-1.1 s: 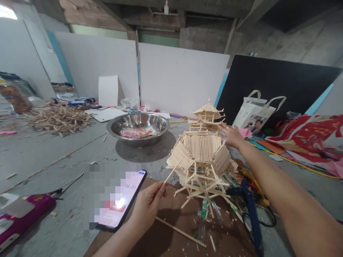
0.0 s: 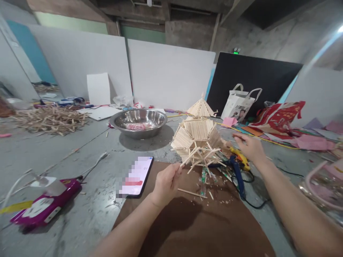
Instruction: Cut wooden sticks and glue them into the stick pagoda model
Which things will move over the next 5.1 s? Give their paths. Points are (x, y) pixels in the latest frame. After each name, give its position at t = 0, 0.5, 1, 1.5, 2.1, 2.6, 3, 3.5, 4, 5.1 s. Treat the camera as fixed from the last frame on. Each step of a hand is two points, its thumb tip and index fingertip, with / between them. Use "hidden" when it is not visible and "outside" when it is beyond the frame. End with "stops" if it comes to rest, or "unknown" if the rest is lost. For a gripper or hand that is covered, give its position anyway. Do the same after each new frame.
blue ratchet cutter: (234, 168) (234, 168) (250, 166) (274, 162) (272, 168) (272, 169) (272, 169) (271, 169) stops
long wooden stick: (188, 159) (202, 170) (203, 170) (204, 167) (200, 163) (202, 163) (203, 166) (203, 167) (202, 174) (203, 164)
left hand: (180, 171)/(184, 170) (191, 179)/(195, 179) (192, 178)/(193, 184) (195, 177)/(195, 184) (182, 175)/(186, 175) (193, 176)/(194, 172) (195, 178)/(193, 183) (193, 177)/(194, 180) (193, 182)/(194, 185) (197, 177)/(196, 180)
right hand: (235, 139)/(230, 136) (238, 171)/(242, 175) unknown

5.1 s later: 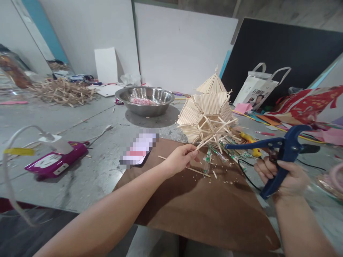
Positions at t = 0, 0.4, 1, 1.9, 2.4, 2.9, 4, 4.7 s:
long wooden stick: (208, 140) (207, 138) (207, 145) (207, 149) (204, 138) (205, 136) (205, 136) (209, 138)
left hand: (199, 152)/(199, 156) (198, 151)/(199, 153) (197, 154)/(197, 154) (199, 153)/(192, 157) (187, 139)/(188, 138) (186, 136)/(188, 137) (188, 137)/(188, 137) (191, 142)/(192, 144)
right hand: (278, 164)/(279, 170) (278, 165)/(279, 170) (279, 163)/(278, 167) (280, 162)/(276, 160) (280, 162)/(281, 167) (280, 162)/(282, 167) (281, 162)/(281, 166) (274, 167)/(269, 164)

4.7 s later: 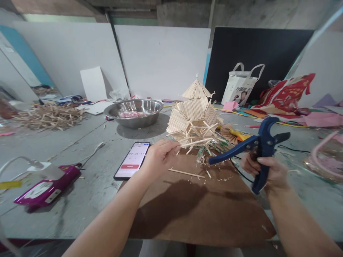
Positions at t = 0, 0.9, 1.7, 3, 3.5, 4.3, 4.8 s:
blue ratchet cutter: (263, 144) (258, 146) (227, 156) (207, 167) stops
long wooden stick: (195, 143) (214, 173) (203, 147) (214, 156) (214, 154) (213, 153) (214, 157)
left hand: (179, 149)/(181, 150) (195, 173)/(197, 181) (189, 158)/(191, 167) (197, 167)/(195, 178) (196, 166)/(198, 171) (198, 166)/(198, 172) (203, 171)/(195, 181)
right hand: (257, 160)/(252, 158) (250, 162)/(239, 155) (222, 165)/(222, 151) (209, 176)/(207, 162) (209, 176)/(207, 164) (209, 177)/(207, 166) (208, 178)/(206, 162)

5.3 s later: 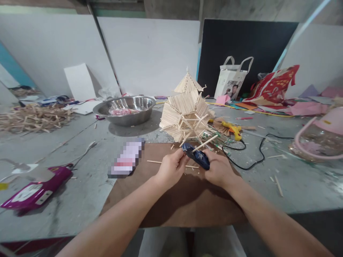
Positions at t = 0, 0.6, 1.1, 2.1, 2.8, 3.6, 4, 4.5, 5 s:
blue ratchet cutter: (197, 156) (197, 161) (197, 156) (198, 157) (199, 157) (200, 154) (203, 159) (201, 164) (197, 168)
long wooden stick: (205, 143) (203, 150) (204, 143) (205, 145) (206, 146) (204, 144) (205, 148) (200, 150) (193, 157)
left hand: (188, 156)/(189, 162) (189, 162)/(183, 172) (190, 157)/(190, 163) (192, 158)/(191, 166) (192, 159)/(194, 165) (191, 157)/(190, 159) (191, 161)/(187, 166) stops
right hand: (201, 167)/(200, 157) (198, 171)/(196, 158) (201, 167)/(200, 157) (200, 168)/(199, 156) (201, 167)/(198, 153) (203, 165)/(198, 150) (209, 168)/(198, 152) (201, 174)/(201, 159) (198, 161)/(196, 159)

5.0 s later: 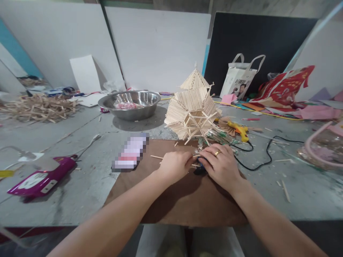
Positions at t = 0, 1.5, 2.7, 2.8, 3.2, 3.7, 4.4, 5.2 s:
stick pagoda with open roof frame: (192, 116) (192, 116) (186, 105) (187, 104) (183, 101) (183, 106) (182, 103) (182, 103)
long wooden stick: (197, 156) hidden (177, 153) stops
short wooden stick piece: hidden (179, 144) hidden hidden (164, 109) (166, 98) (158, 95) (153, 95)
left hand: (195, 158)/(188, 163) (184, 147)/(182, 145) (177, 122)/(179, 124) (176, 123)/(178, 122) (169, 108)/(173, 116) (171, 96)/(172, 99) (167, 93)/(169, 100) (165, 89)/(167, 95)
right hand: (203, 160)/(201, 157) (193, 157)/(190, 157) (194, 119)/(191, 119) (192, 121)/(189, 119) (189, 115)/(186, 116) (192, 99)/(188, 101) (229, 137)/(227, 138) (236, 136)/(234, 138)

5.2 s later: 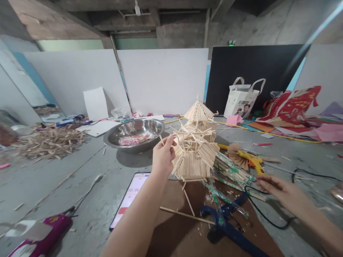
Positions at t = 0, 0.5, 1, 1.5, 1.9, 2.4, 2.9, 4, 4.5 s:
yellow hot glue gun: (254, 161) (254, 161) (254, 161) (254, 161) (254, 161) (263, 157) (230, 127) (208, 131) (210, 130)
short wooden stick piece: (162, 141) (188, 155) (200, 168) (172, 144) (164, 139) (158, 141) (165, 143) (167, 143) (169, 143)
left hand: (174, 135)/(176, 138) (206, 157)/(209, 163) (208, 161)/(211, 160) (185, 142)/(188, 145) (179, 137)/(180, 140) (172, 138)/(172, 142) (174, 139)/(175, 143) stops
right hand: (258, 182)/(255, 179) (212, 161)/(207, 163) (215, 161)/(217, 166) (246, 207)/(245, 213) (256, 175)/(258, 178) (261, 156)/(260, 162) (223, 142)/(223, 142) (203, 142)/(211, 145) (204, 141)/(212, 145)

